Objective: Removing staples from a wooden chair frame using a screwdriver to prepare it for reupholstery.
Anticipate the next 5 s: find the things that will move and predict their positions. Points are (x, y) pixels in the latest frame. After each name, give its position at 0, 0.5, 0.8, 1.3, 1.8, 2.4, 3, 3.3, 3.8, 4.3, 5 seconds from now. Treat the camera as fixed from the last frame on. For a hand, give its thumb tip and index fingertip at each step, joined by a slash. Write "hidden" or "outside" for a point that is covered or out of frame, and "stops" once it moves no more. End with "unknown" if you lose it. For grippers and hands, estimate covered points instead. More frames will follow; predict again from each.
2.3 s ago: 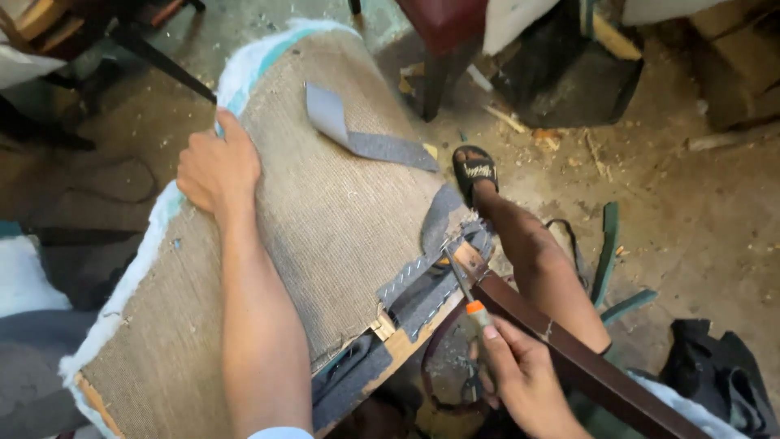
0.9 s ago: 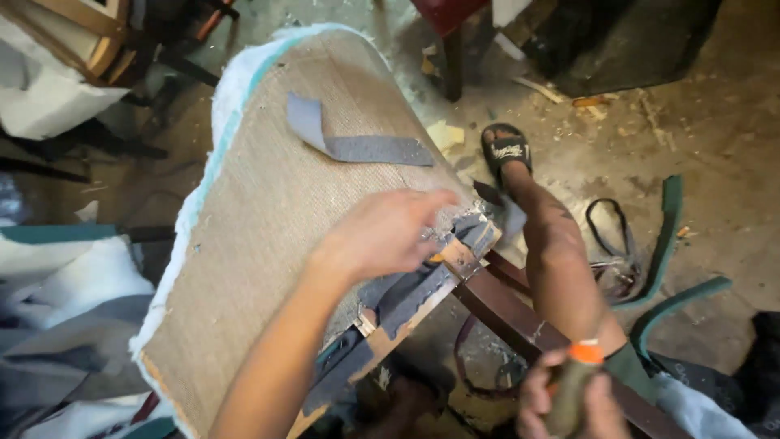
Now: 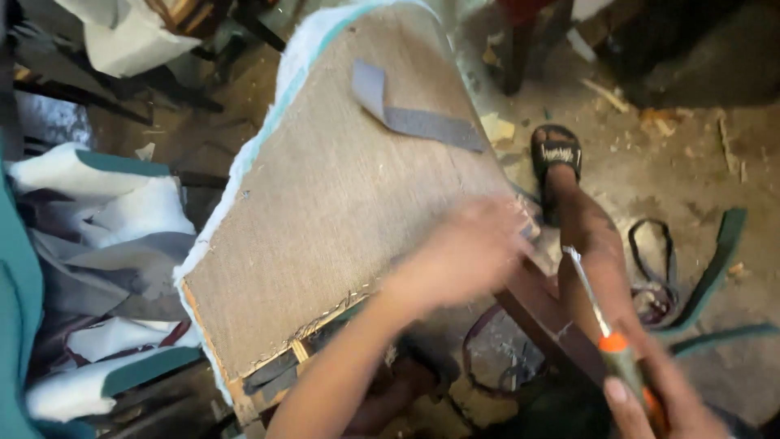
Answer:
screwdriver with orange and gray handle: (614, 345) (490, 292) (489, 289) (471, 291) (481, 297) (466, 307) (438, 290) (442, 296) (434, 316) (451, 313) (448, 317)
wooden chair frame with burlap back: (341, 207) (354, 215) (353, 214) (351, 217) (352, 218) (344, 217) (331, 220) (342, 220) (341, 226) stops
left hand: (501, 263)/(510, 256) (288, 119)/(265, 107) (284, 122)/(269, 124) (285, 119)/(267, 132) (280, 118)/(265, 131) (282, 116)/(260, 127) (279, 113)/(281, 148) (282, 114)/(295, 142) (276, 118)/(288, 143) (270, 118)/(288, 155) (272, 119)/(286, 157)
right hand: (613, 376)/(616, 322) (489, 332)/(501, 280) (489, 334)/(500, 280) (465, 324)/(479, 282) (484, 328)/(495, 287) (482, 342)/(471, 295) (489, 342)/(431, 282) (480, 346)/(440, 292) (453, 338)/(435, 313) (453, 334)/(461, 297) (463, 343)/(456, 306)

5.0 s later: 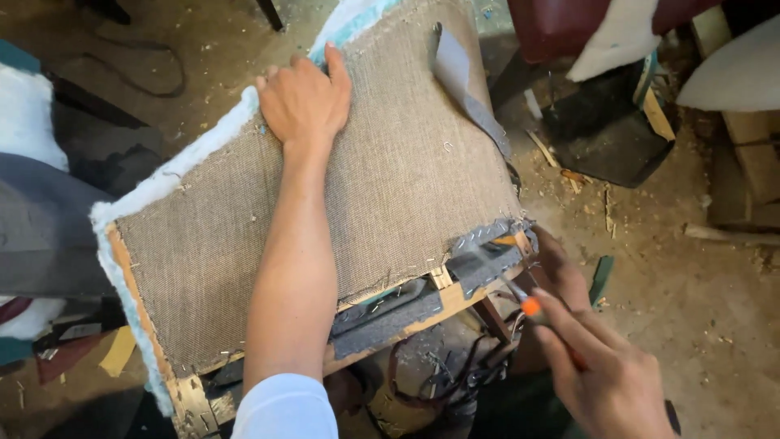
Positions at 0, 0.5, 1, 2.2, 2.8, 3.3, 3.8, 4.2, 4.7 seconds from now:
screwdriver with orange and gray handle: (530, 306) (531, 298) hidden (511, 309) (515, 298) (503, 310) (500, 307) (520, 322) (541, 287)
left hand: (330, 44)/(317, 98) (329, 44)/(310, 89) (336, 47)/(314, 80) (326, 48)/(314, 85) (321, 50)/(317, 95) (325, 49)/(318, 94) (325, 48)/(319, 96) (327, 52)/(312, 90) (326, 49)/(318, 96)

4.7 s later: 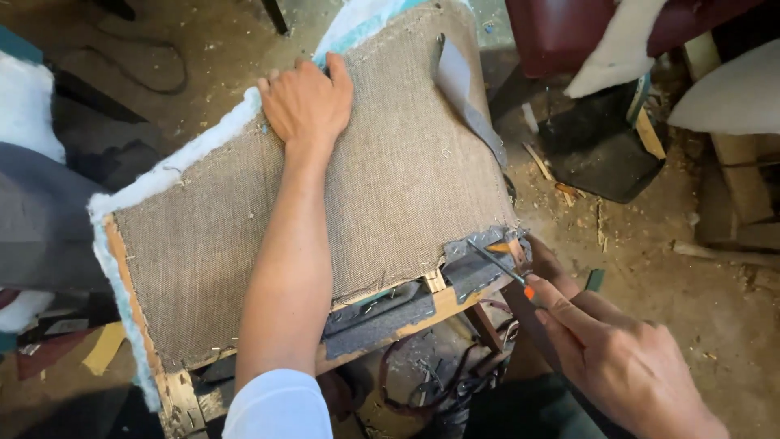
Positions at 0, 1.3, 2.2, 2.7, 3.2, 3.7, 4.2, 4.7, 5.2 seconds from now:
screwdriver with orange and gray handle: (530, 291) (521, 297) (500, 301) (492, 307) (530, 297) (532, 290) (515, 306) (538, 289) (503, 310)
right hand: (550, 322)/(533, 281) (536, 329)/(531, 289) (499, 326)/(506, 300) (502, 322)/(494, 293) (542, 326)/(536, 284) (553, 312)/(555, 319) (525, 330)/(523, 296) (562, 318)/(543, 270) (507, 326)/(513, 299)

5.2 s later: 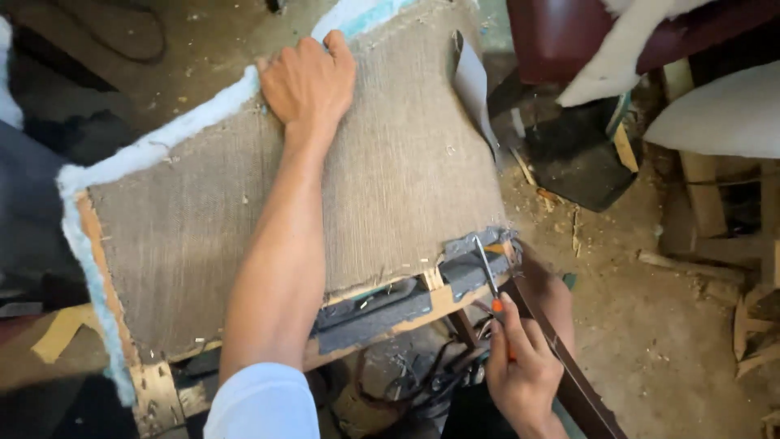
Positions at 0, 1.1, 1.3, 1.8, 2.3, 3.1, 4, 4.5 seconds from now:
screwdriver with orange and gray handle: (497, 306) (520, 307) (542, 361) (516, 299) (538, 289) (503, 304) (531, 296) (538, 281)
left hand: (326, 32)/(321, 77) (324, 34)/(321, 85) (325, 38)/(308, 78) (324, 37)/(306, 73) (321, 37)/(313, 84) (323, 35)/(311, 70) (322, 36)/(309, 83) (319, 36)/(301, 71)
right hand: (500, 322)/(507, 295) (543, 333)/(523, 305) (559, 380)/(548, 337) (528, 334)/(533, 293) (553, 322)/(549, 278) (505, 324)/(516, 294) (540, 320)/(541, 284) (555, 324)/(545, 285)

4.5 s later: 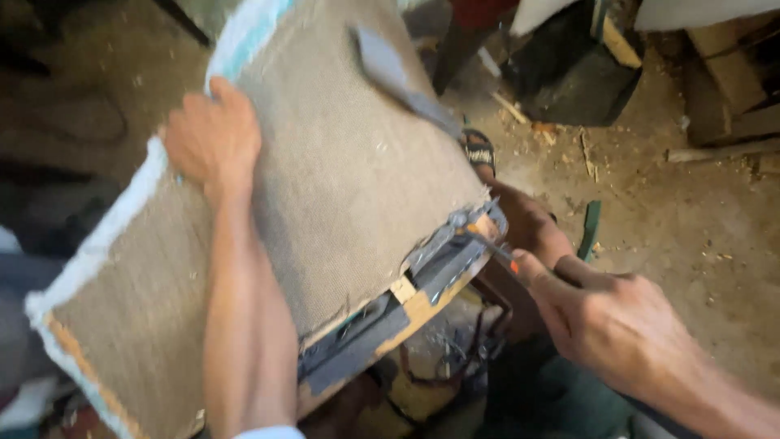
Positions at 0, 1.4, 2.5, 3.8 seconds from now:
screwdriver with orange and gray handle: (516, 265) (527, 264) (529, 258) (514, 244)
right hand: (543, 306)/(523, 268) (543, 302)/(539, 262) (543, 275)/(531, 252) (523, 266)/(515, 250)

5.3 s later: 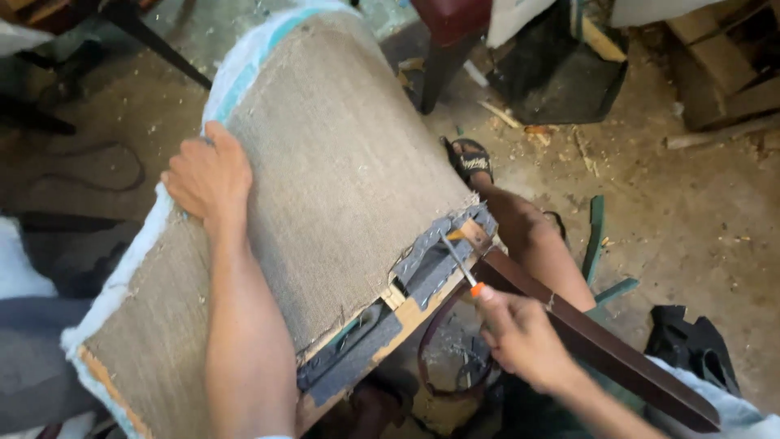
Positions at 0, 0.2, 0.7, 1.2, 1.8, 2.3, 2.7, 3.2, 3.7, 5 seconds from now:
screwdriver with orange and gray handle: (478, 290) (479, 288) (498, 274) (477, 289) (478, 287) (477, 286) (501, 273) (482, 288) (470, 295) (508, 253)
left hand: (204, 127)/(209, 158) (204, 125)/(211, 159) (203, 124)/(203, 155) (205, 125)/(212, 160) (203, 125)/(210, 156) (207, 125)/(216, 155) (203, 123)/(205, 153) (201, 132)/(212, 159) (202, 134)/(225, 169) (203, 131)/(225, 172)
right hand: (482, 286)/(488, 328) (486, 282)/(485, 324) (493, 293)/(513, 279) (483, 293)/(479, 326) (476, 296)/(492, 312) (483, 280)/(477, 315) (514, 289)/(480, 292) (489, 312)/(486, 273) (477, 311)/(476, 297) (527, 277)/(511, 239)

